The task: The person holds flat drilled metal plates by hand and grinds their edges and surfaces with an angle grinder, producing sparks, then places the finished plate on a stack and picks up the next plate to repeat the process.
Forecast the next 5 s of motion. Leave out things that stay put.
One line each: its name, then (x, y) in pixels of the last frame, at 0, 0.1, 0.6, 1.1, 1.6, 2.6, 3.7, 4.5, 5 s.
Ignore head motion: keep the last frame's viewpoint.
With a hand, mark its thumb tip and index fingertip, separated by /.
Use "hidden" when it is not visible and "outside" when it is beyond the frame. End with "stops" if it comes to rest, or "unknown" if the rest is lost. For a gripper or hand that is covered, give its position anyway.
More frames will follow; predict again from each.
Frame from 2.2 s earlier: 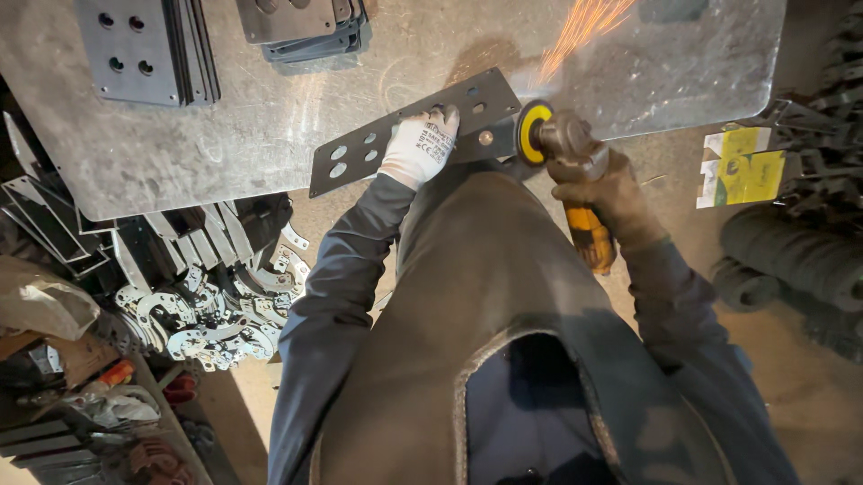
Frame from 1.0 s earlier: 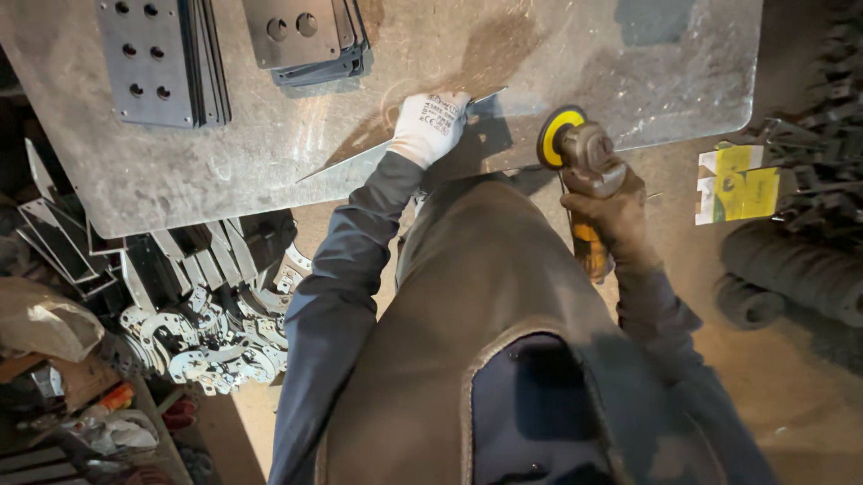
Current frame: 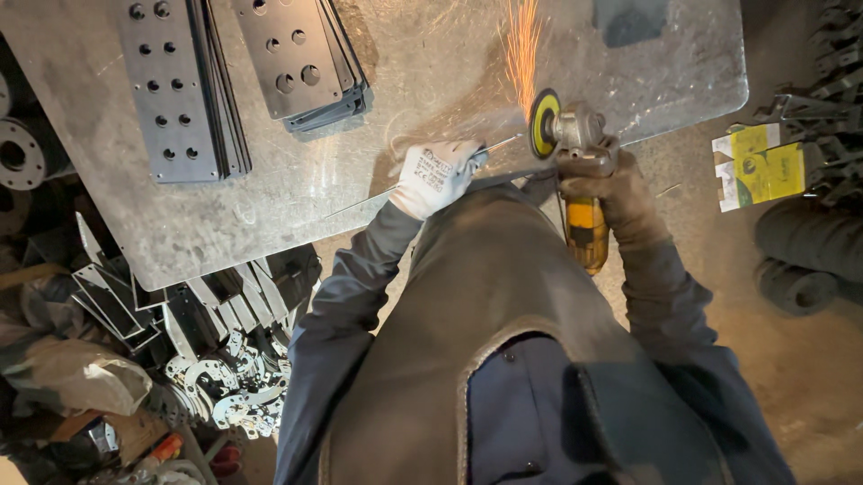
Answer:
drilled flat metal plate: (421, 176) (420, 179) (438, 155) (444, 176) (442, 174) (443, 133) (402, 163) (376, 187) (393, 173)
yellow angle grinder: (581, 182) (581, 183) (599, 186) (604, 190) (608, 195) (607, 162) (539, 165) (578, 167) (546, 159)
left hand: (479, 159)/(479, 150) (470, 163)/(472, 156) (449, 165)/(459, 140) (483, 172)/(490, 154) (468, 182)/(482, 159) (442, 120)/(413, 120) (356, 172)/(356, 156) (377, 230)/(373, 216) (394, 237)/(324, 242)
right hand: (568, 191)/(564, 162) (572, 189)/(565, 162) (583, 192)/(586, 146) (578, 219)/(598, 153) (599, 198)/(595, 155) (570, 195)/(608, 118) (528, 175)/(519, 138) (568, 176)/(566, 145) (540, 167)/(534, 148)

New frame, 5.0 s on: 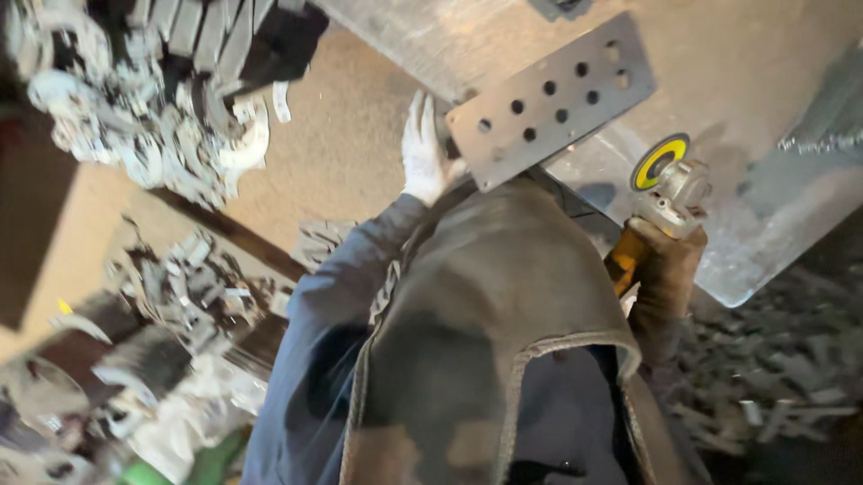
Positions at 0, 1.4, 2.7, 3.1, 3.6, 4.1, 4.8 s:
drilled flat metal plate: (550, 102) (558, 85) (564, 47) outside outside outside outside
yellow angle grinder: (650, 224) (490, 98) (636, 225) (635, 225) (625, 218) (676, 182) (705, 173)
left hand: (480, 147)/(430, 82) (487, 150)/(490, 163) (512, 25)/(516, 36) outside (563, 23)/outside (581, 196)/(617, 152) (601, 217)/(671, 172)
right hand: (641, 225)/(651, 207) (463, 108)/(477, 59) (616, 225)/(632, 211) (612, 230)/(625, 218) (605, 221)/(623, 207) (672, 176)/(700, 158) (772, 125)/(766, 103)

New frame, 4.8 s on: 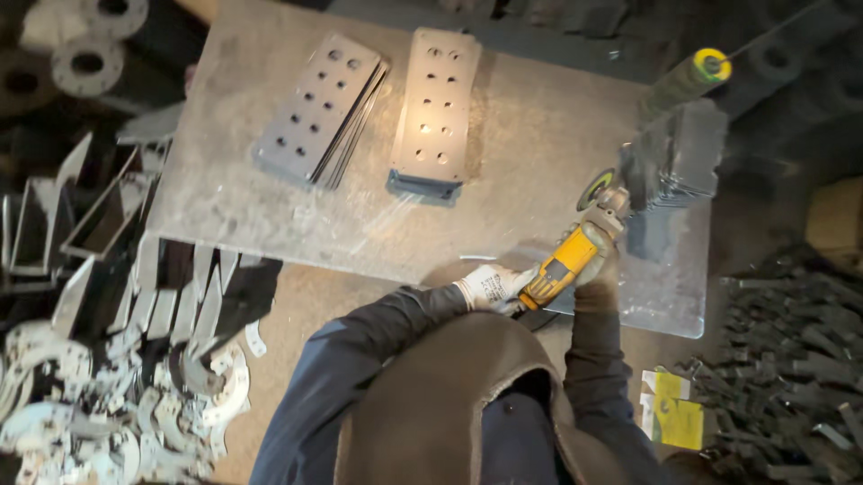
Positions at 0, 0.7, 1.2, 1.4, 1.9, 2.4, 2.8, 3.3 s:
yellow angle grinder: (573, 251) (535, 256) (538, 240) (552, 228) (562, 221) (563, 226) stops
left hand: (538, 309)/(561, 258) (551, 298)/(514, 273) (546, 277)/(514, 262) (570, 268)/(531, 243) (580, 256)/(538, 237) (565, 267)/(542, 252) (560, 267)/(548, 254) (556, 265)/(548, 256)
right hand: (588, 209)/(579, 199) (527, 235)/(511, 234) (522, 255)/(520, 243) (559, 252)/(542, 251) (565, 264)/(560, 253) (565, 266)/(561, 257) (566, 264)/(564, 252) (573, 263)/(566, 252)

